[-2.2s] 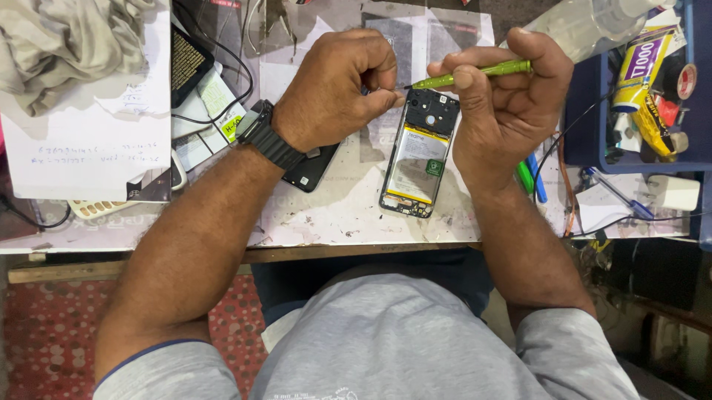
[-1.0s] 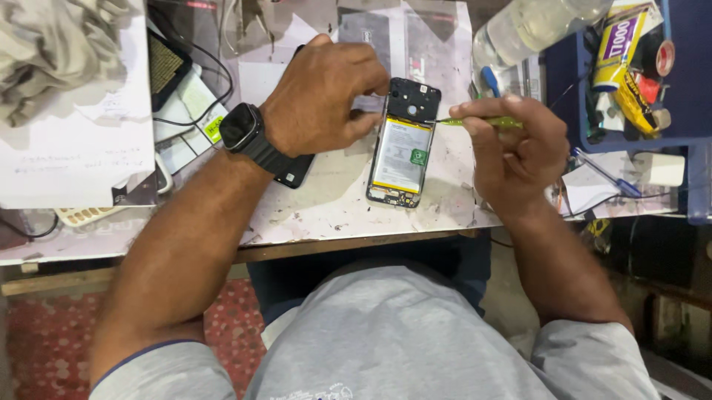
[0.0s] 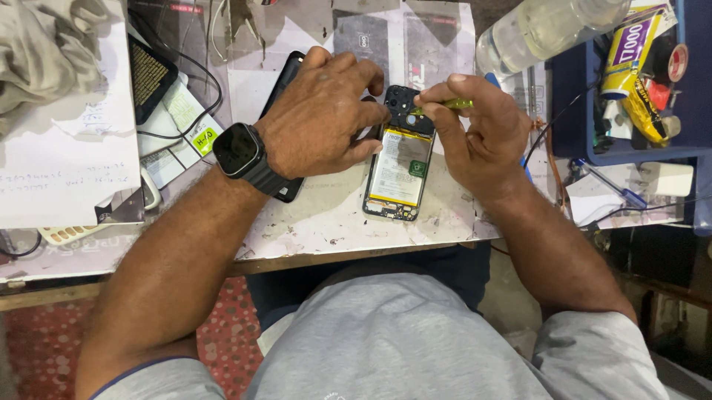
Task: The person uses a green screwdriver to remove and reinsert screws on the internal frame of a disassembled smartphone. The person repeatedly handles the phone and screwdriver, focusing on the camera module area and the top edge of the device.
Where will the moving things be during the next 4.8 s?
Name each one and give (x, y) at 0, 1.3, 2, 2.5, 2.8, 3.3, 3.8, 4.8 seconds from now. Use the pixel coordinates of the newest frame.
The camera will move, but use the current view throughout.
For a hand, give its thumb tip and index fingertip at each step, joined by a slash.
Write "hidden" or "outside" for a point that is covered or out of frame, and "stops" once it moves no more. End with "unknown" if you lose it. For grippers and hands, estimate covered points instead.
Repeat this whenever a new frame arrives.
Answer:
green precision screwdriver: (443, 107) (436, 103) (434, 103) (436, 98) (437, 102) (467, 114) (451, 113) (442, 118)
right hand: (432, 105)/(456, 78) (420, 103)/(444, 72) (419, 103)/(435, 71) (432, 94)/(445, 57) (437, 96)/(452, 63) (467, 109)/(485, 75) (450, 107)/(468, 72) (435, 112)/(447, 77)

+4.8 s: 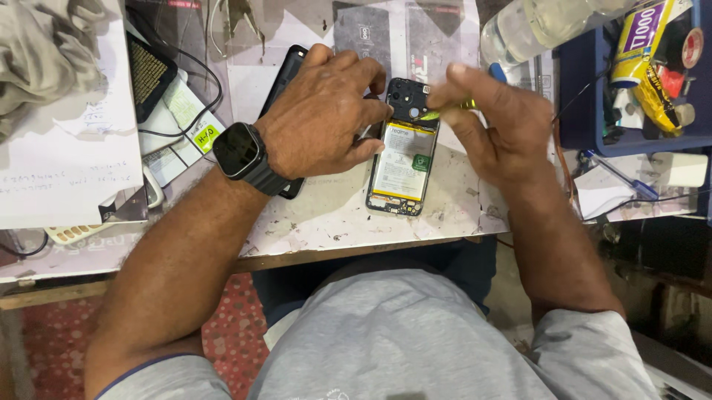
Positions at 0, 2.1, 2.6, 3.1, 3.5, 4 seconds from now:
green precision screwdriver: (447, 110) (459, 85) (321, 121) (352, 107) (381, 92) (398, 87)
tiny phone screw: hidden hidden hidden hidden (343, 100) (359, 89)
left hand: (378, 150)/(384, 119) (380, 78)/(382, 43) unknown
right hand: (440, 104)/(453, 68) (451, 85)/(469, 38) (321, 114)/(303, 84) (349, 103)/(347, 68) (378, 93)/(385, 48) (397, 84)/(414, 41)

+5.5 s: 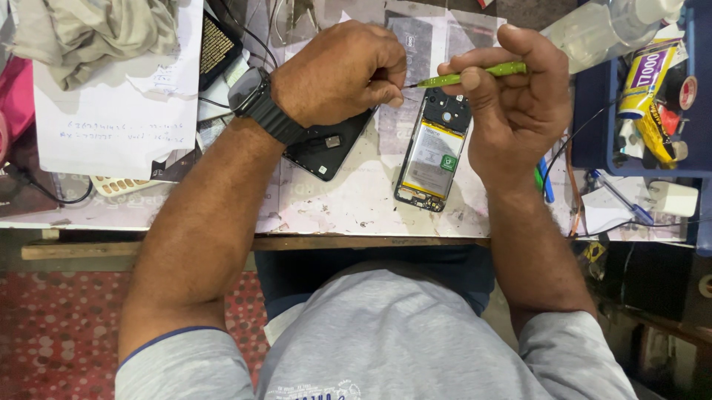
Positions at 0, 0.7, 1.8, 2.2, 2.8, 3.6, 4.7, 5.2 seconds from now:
green precision screwdriver: (471, 76) (470, 76) (478, 74) (494, 73) (521, 99) (529, 123) (505, 135) (500, 132)
tiny phone screw: (405, 88) (407, 89) (407, 89) (424, 86) (453, 105) (480, 122) (468, 129) hidden
left hand: (400, 100)/(391, 88) (404, 99)/(393, 88) (406, 111)/(397, 88) (406, 110)/(398, 83) (391, 95)/(381, 73) (400, 158)/(426, 118) (396, 168)/(421, 126) (397, 170)/(421, 127)
right hand: (470, 73)/(506, 31) (470, 73)/(504, 30) (478, 71)/(511, 30) (495, 69)/(530, 36) (523, 97)/(558, 73) (529, 120)/(563, 94) (497, 135)/(528, 113) (488, 128)/(519, 108)

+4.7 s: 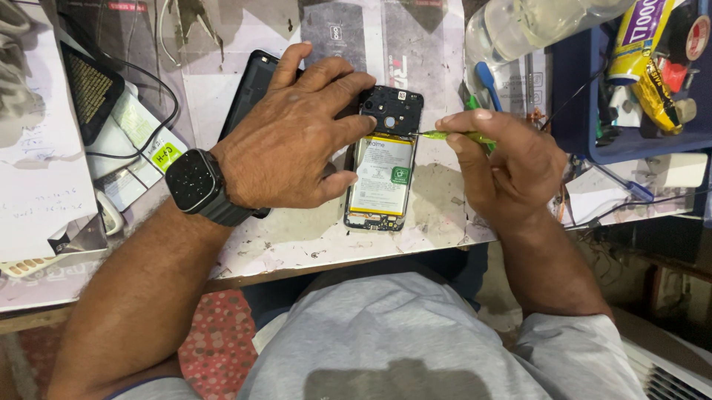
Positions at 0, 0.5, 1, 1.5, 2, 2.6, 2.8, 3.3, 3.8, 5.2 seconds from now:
green precision screwdriver: (458, 137) (450, 136) (434, 134) (431, 133) (426, 126) (431, 123) (431, 122) (436, 122) (401, 117) (286, 127)
left hand: (344, 181)/(367, 128) (347, 181)/(368, 128) (344, 179)/(367, 126) (344, 172)/(366, 123) (341, 165)/(362, 117) (340, 165)/(361, 117) (340, 166)/(361, 116) (343, 164)/(364, 118) (291, 34)/(281, 19) unknown
right hand: (452, 133)/(479, 112) (439, 128)/(465, 109) (434, 128)/(446, 100) (434, 121)/(436, 98) (431, 115)/(439, 86) (429, 114)/(436, 79) (430, 115)/(438, 78) (435, 116)/(442, 83) (397, 119)/(402, 72) (283, 121)/(266, 81)

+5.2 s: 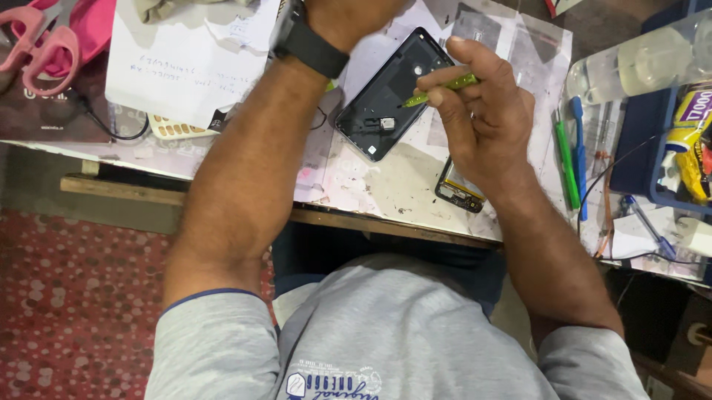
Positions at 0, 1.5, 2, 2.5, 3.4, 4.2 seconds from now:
green precision screwdriver: (442, 90) (505, 95) (572, 91) (561, 89) (579, 89) (572, 91)
tiny phone screw: hidden hidden (481, 90) (477, 89) (485, 79) (493, 55)
right hand: (435, 87)/(455, 46) (508, 95)/(550, 51) (583, 91)/(626, 59) (572, 88)/(612, 58) (588, 93)/(642, 59) (570, 97)/(625, 88)

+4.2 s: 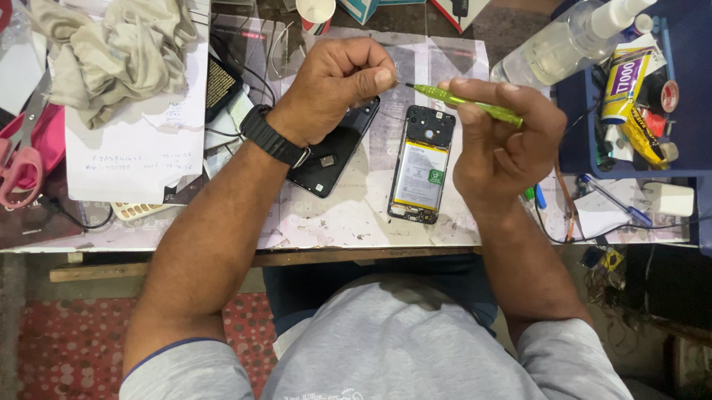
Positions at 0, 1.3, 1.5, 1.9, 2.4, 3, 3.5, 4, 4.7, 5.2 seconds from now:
green precision screwdriver: (466, 102) (472, 99) (481, 98) (484, 128) (505, 156) (485, 165) (484, 157) stops
tiny phone screw: (402, 83) (402, 87) (416, 87) (435, 117) (453, 145) (430, 155) (423, 150) stops
left hand: (391, 75)/(388, 85) (394, 87)/(394, 89) (378, 62)/(389, 76) (391, 110)/(389, 97) (401, 161)/(401, 149) (416, 165)/(410, 152) (416, 154)/(413, 150) (417, 156)/(415, 152) (412, 157)/(410, 152) (409, 159)/(402, 155)
right hand: (469, 107)/(506, 92) (476, 103)/(516, 81) (483, 103)/(522, 81) (487, 134)/(520, 110) (505, 160)/(536, 138) (490, 171)/(518, 149) (486, 160)/(518, 133) (492, 157)/(527, 131) (492, 159)/(530, 130) (488, 159)/(520, 131)

